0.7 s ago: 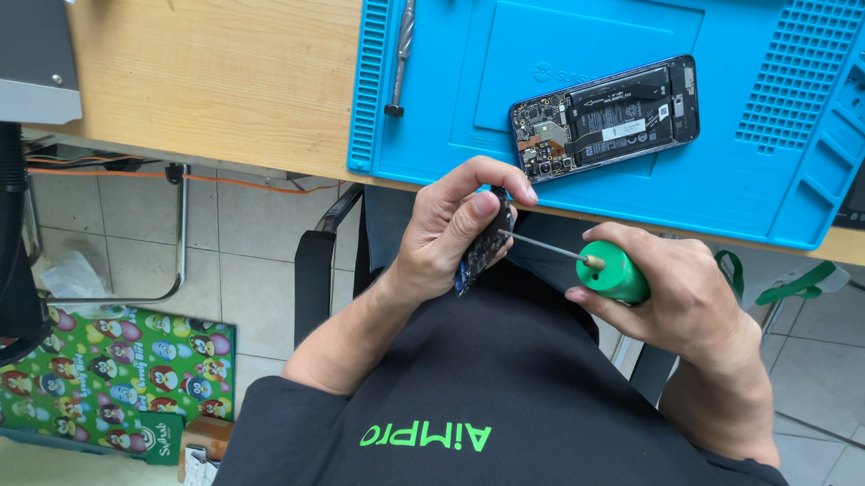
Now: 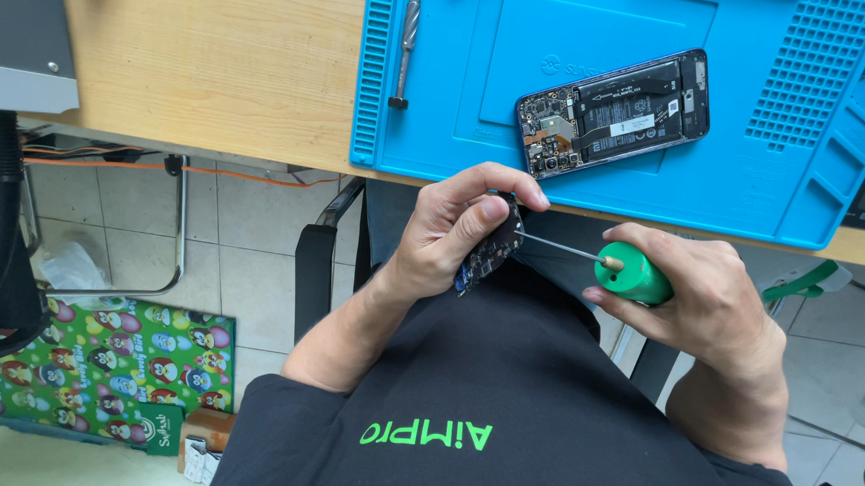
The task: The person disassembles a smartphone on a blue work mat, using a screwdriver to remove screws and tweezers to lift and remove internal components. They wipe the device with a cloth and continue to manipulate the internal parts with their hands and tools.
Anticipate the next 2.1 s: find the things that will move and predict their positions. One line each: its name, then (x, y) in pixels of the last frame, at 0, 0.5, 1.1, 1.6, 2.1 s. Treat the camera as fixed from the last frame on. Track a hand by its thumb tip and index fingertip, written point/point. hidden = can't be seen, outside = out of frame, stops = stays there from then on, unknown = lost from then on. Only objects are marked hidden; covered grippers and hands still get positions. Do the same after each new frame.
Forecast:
black phone motherboard cover: (489, 244) (491, 241) (492, 230) (488, 214) (483, 202)
green bottle with needle tip: (631, 273) (627, 274) (621, 263) (608, 263) (599, 265)
left hand: (498, 203)/(537, 201) (500, 198)/(537, 196) (497, 181)/(525, 187) (489, 168)/(514, 169) (480, 155)/(508, 150)
right hand: (589, 303)/(611, 240) (585, 302)/(606, 241) (577, 285)/(602, 229) (566, 285)/(588, 232) (558, 287)/(579, 233)

